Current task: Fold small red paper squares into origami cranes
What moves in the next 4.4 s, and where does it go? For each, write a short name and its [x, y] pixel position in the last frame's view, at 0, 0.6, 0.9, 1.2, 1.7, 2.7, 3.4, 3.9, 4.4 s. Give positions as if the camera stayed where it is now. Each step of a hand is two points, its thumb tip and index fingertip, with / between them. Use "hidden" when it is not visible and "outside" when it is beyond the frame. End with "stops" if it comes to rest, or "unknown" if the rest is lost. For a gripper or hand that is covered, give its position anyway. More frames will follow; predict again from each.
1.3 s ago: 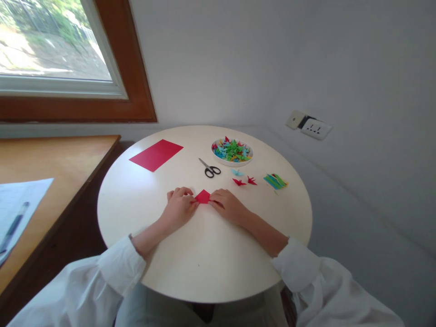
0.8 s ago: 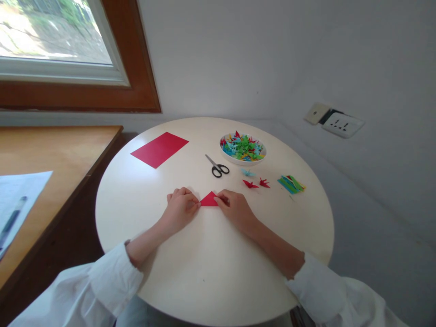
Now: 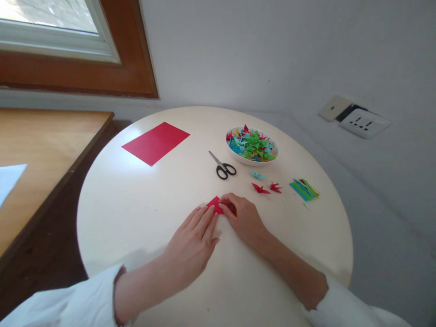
left hand: [219, 236]/[221, 214] [221, 248]/[223, 222] [220, 250]/[225, 224] [219, 248]/[224, 224] [219, 249]/[225, 228] stops

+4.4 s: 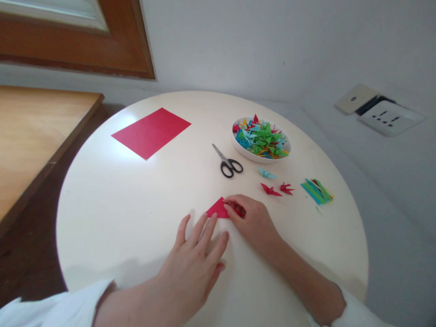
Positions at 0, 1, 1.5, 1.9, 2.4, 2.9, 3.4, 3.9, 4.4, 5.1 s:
small red origami paper: [219, 208] [223, 208] [225, 211] [216, 210] [213, 207] [216, 210] [212, 205] [221, 225] [228, 227] [233, 226]
left hand: [224, 258]/[228, 235] [230, 247]/[229, 216] [232, 242]/[234, 218] [222, 242]/[222, 214] [188, 231]/[191, 208] [208, 244]/[210, 213] [205, 212]/[199, 192] [204, 218]/[208, 217] [218, 237]/[225, 232] [230, 252]/[229, 237]
right hand: [228, 206]/[223, 204] [235, 206]/[230, 199] [249, 229]/[230, 219] [245, 229]/[227, 214] [240, 229]/[225, 218] [226, 250]/[216, 222] [244, 231]/[237, 213] [244, 240]/[229, 225] [251, 241]/[228, 224] [252, 230]/[236, 222]

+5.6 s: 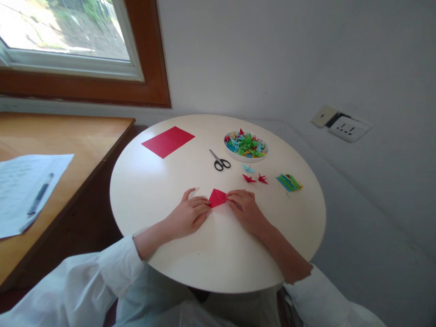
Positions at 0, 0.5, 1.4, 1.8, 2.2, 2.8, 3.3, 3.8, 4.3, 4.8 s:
left hand: [207, 212]/[214, 213] [210, 214]/[218, 208] [212, 218]/[219, 204] [213, 219]/[222, 201] [214, 220]/[221, 201] [213, 220]/[221, 201] [216, 219]/[223, 201] [215, 219]/[222, 203] [214, 220]/[221, 202] [205, 224]/[214, 205]
right hand: [229, 200]/[224, 202] [224, 195]/[225, 200] [224, 195]/[225, 199] [223, 195]/[225, 199] [223, 194]/[225, 200] [223, 194]/[226, 199] [223, 193]/[225, 198] [240, 190]/[237, 189] [227, 210]/[217, 201] [220, 211]/[214, 205]

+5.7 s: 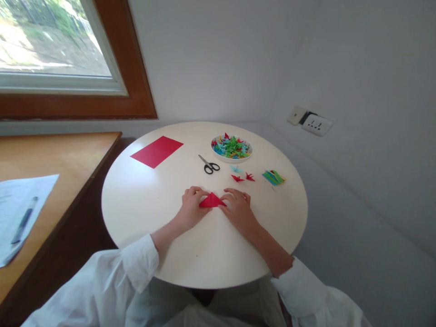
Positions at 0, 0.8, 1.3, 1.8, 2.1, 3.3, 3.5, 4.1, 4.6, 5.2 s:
small red origami paper: [213, 201] [212, 180] [209, 169] stops
left hand: [211, 205]/[210, 197] [206, 183]/[207, 183] [205, 174]/[204, 175] [208, 173]/[204, 175] [209, 176]/[201, 169] [209, 174]/[206, 176] [208, 174]/[205, 177] [209, 175]/[205, 176] [208, 174]/[205, 175] [207, 172]/[201, 169]
right hand: [221, 203]/[220, 200] [228, 189]/[210, 182] [214, 173]/[212, 174] [211, 176]/[212, 177] [210, 178]/[210, 173] [211, 174]/[212, 168] [212, 172]/[212, 167] [211, 173]/[215, 170] stops

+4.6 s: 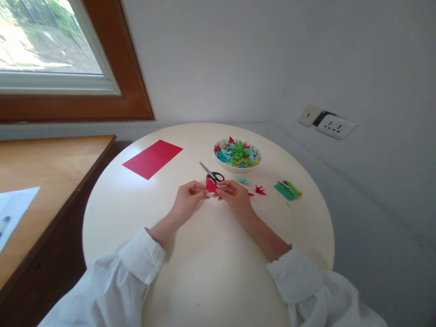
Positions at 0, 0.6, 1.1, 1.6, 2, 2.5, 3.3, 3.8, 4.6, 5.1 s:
small red origami paper: [211, 185] [211, 186] [209, 186] [213, 189] [214, 189] [214, 192] [215, 195] [213, 192] [211, 194] [209, 195]
left hand: [211, 191]/[207, 191] [209, 189]/[202, 184] [209, 192]/[201, 190] [213, 192]/[214, 196] [213, 193]/[213, 197] [212, 192]/[212, 197] [218, 197]/[215, 196] [217, 196]/[212, 200] [211, 188]/[211, 194] [210, 188]/[208, 193]
right hand: [215, 189]/[218, 186] [216, 189]/[219, 186] [213, 191]/[215, 188] [215, 190]/[216, 194] [215, 190]/[216, 193] [213, 194]/[214, 197] [216, 189]/[219, 195] [218, 188]/[220, 193] [215, 191]/[217, 198] [215, 191]/[217, 199]

